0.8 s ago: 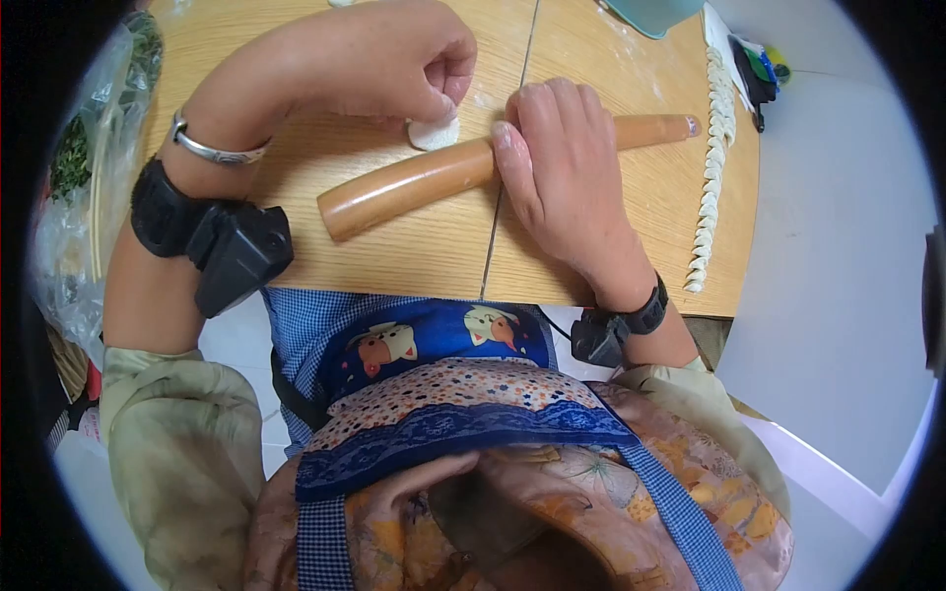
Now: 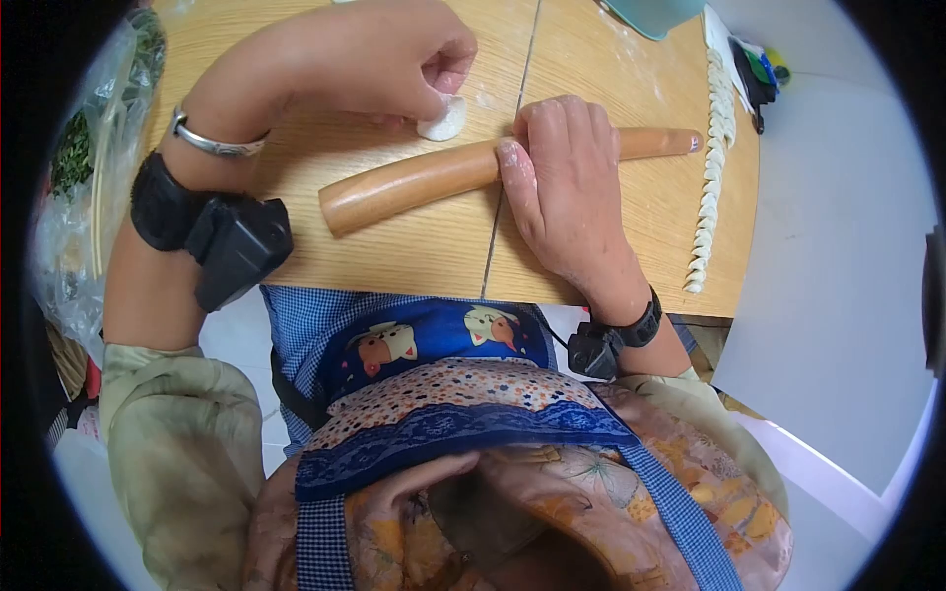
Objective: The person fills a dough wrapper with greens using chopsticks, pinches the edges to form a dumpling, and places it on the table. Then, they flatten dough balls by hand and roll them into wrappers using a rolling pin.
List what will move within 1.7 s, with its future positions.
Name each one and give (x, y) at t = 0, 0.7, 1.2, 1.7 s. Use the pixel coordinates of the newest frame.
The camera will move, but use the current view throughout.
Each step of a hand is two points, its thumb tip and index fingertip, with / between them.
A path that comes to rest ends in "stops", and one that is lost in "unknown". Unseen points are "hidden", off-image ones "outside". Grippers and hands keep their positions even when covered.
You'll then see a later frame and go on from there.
wooden rolling pin: (513, 160) (505, 139) (512, 139) (515, 154)
left hand: (431, 107)/(422, 95) (453, 108)/(432, 98) (444, 105)/(435, 105) (440, 115)/(431, 108)
right hand: (499, 152)/(526, 134) (485, 117)/(512, 96) (487, 121)/(514, 104) (491, 154)/(519, 133)

